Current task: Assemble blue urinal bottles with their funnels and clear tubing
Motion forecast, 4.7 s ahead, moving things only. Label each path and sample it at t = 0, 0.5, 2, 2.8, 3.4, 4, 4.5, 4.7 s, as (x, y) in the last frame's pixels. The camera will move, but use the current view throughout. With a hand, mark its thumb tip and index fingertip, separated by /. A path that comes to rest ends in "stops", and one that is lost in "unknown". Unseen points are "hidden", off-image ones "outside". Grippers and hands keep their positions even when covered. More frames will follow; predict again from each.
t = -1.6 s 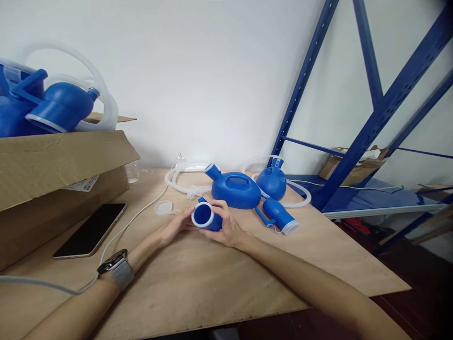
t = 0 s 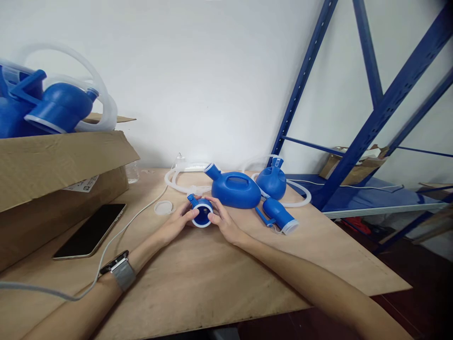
blue funnel cup with handle: (202, 212) (203, 209) (205, 212) (199, 216) (203, 217) (201, 209) (204, 209) (200, 201)
left hand: (199, 207)/(202, 197) (202, 216)/(202, 194) (202, 221)/(202, 197) (201, 212)/(201, 197) (201, 215)/(204, 200) (198, 206)/(202, 194) (199, 208)/(202, 196) (187, 193)/(199, 198)
right hand: (206, 214)/(203, 198) (210, 208)/(204, 196) (210, 207)/(205, 196) (197, 237)/(199, 198) (201, 221)/(199, 198) (200, 230)/(202, 192) (201, 225)/(202, 193) (199, 223)/(207, 188)

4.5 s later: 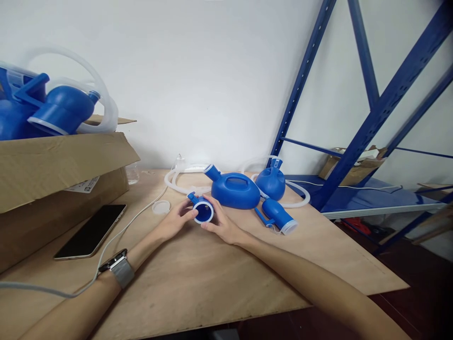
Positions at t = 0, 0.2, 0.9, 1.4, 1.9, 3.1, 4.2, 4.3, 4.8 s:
blue funnel cup with handle: (203, 210) (200, 201) (205, 201) (205, 201) (204, 202) (205, 207) stops
round translucent lid: (161, 207) (161, 207) (171, 207) (176, 207) (181, 198) (191, 200) (190, 205) stops
left hand: (199, 209)/(202, 196) (187, 194)/(199, 198) (177, 204)/(171, 203) (183, 210)/(180, 202) (184, 209)/(188, 185) (194, 207)/(193, 192) (195, 214)/(195, 195) stops
right hand: (200, 225)/(201, 194) (199, 223)/(207, 189) (206, 211)/(213, 190) (206, 213)/(211, 193) (206, 213)/(210, 196) (205, 220)/(203, 195) stops

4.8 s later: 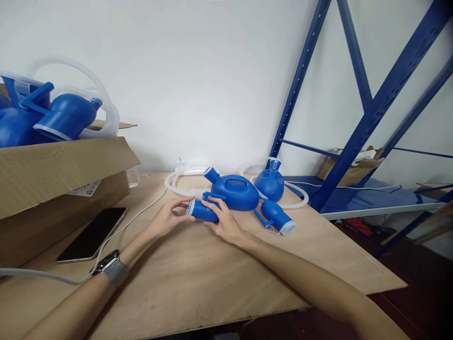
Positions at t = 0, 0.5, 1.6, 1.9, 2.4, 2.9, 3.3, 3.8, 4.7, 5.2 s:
blue funnel cup with handle: (204, 211) (203, 210) (203, 208) (199, 216) (204, 211) (204, 211) (205, 212) (197, 220) (198, 220) (203, 223)
round translucent lid: (190, 209) (191, 206) (190, 203) (185, 215) (191, 206) (191, 208) (192, 209) (182, 223) (183, 223) (193, 229)
left hand: (196, 217)/(195, 198) (193, 211)/(193, 193) (183, 194)/(175, 207) (192, 207)/(179, 218) (195, 208)/(195, 196) (193, 214)/(195, 199) (194, 218)/(197, 199) (194, 203)/(195, 199) (195, 205)/(192, 204) (203, 210)/(201, 211)
right hand: (206, 221)/(201, 200) (205, 222)/(201, 199) (204, 222)/(202, 196) (200, 231)/(194, 206) (203, 224)/(200, 199) (202, 226)/(199, 200) (203, 225)/(201, 200) (201, 233)/(191, 214) (201, 234)/(192, 210) (204, 219)/(203, 204)

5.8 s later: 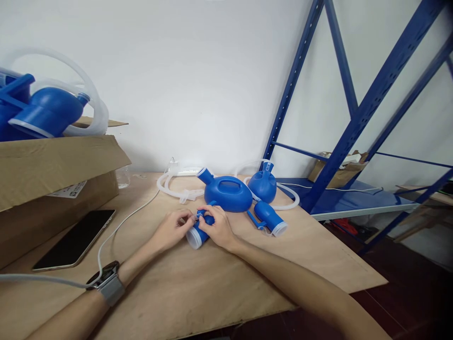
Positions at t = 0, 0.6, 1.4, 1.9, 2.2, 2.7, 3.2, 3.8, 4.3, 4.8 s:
blue funnel cup with handle: (200, 231) (198, 234) (163, 198) (165, 203) (163, 201) (156, 197) (158, 203) (168, 207) (176, 205) (176, 205)
round translucent lid: (193, 238) (191, 243) (142, 200) (148, 204) (144, 204) hidden hidden hidden hidden hidden
clear tubing with connector cap: (168, 192) (168, 192) (168, 192) (168, 192) (186, 194) (184, 195) (182, 192) (173, 183) (169, 189) (159, 191)
left hand: (198, 217)/(194, 227) (196, 220)/(192, 227) (147, 188)/(150, 193) (149, 193)/(151, 196) (146, 192)/(149, 196) (137, 190)/(141, 193) (143, 190)/(146, 195) (154, 197)/(156, 199) (173, 195)/(164, 179) (168, 192)/(164, 188)
right hand: (200, 218)/(196, 211) (199, 220)/(195, 213) (206, 213)/(203, 199) (200, 222)/(197, 200) (195, 209)/(195, 192) (194, 204)/(192, 198) (199, 196)/(197, 192) (191, 187)/(187, 183) (184, 193)/(179, 188) (220, 174)/(223, 165)

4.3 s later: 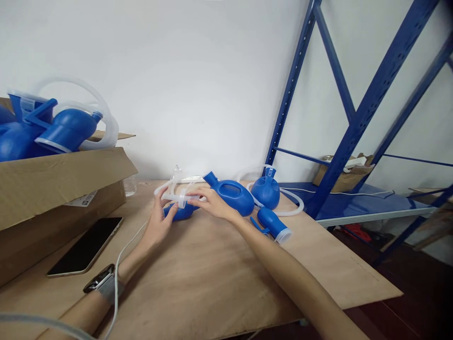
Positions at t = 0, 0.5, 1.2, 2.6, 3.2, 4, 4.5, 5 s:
blue urinal bottle: (233, 197) (230, 199) (220, 212) stops
clear tubing with connector cap: (173, 196) (164, 199) (158, 197) (171, 192) stops
left hand: (177, 202)/(168, 187) (172, 200)/(168, 195) (166, 196)/(161, 193) (198, 201)/(187, 182) (197, 199)/(192, 182) (201, 204)/(190, 182) (200, 206)/(191, 185) (196, 208)/(190, 188)
right hand: (188, 200)/(183, 195) (222, 181)/(225, 171) (215, 190)/(216, 196) stops

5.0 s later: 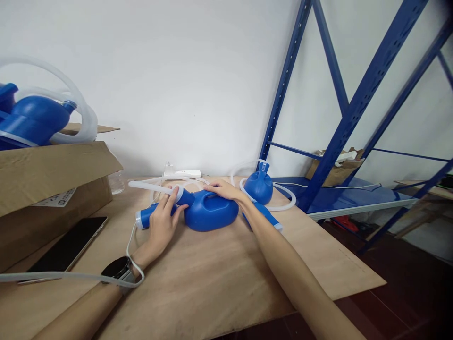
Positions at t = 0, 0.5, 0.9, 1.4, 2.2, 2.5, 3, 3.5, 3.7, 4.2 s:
right hand: (203, 186)/(208, 196) (205, 174)/(207, 197) (196, 183)/(192, 184) (193, 188)/(193, 192) (193, 196)/(190, 192) (194, 198)/(191, 192) (193, 199)/(192, 194) (194, 200)/(192, 196) (196, 198)/(193, 195) (196, 198)/(195, 191)

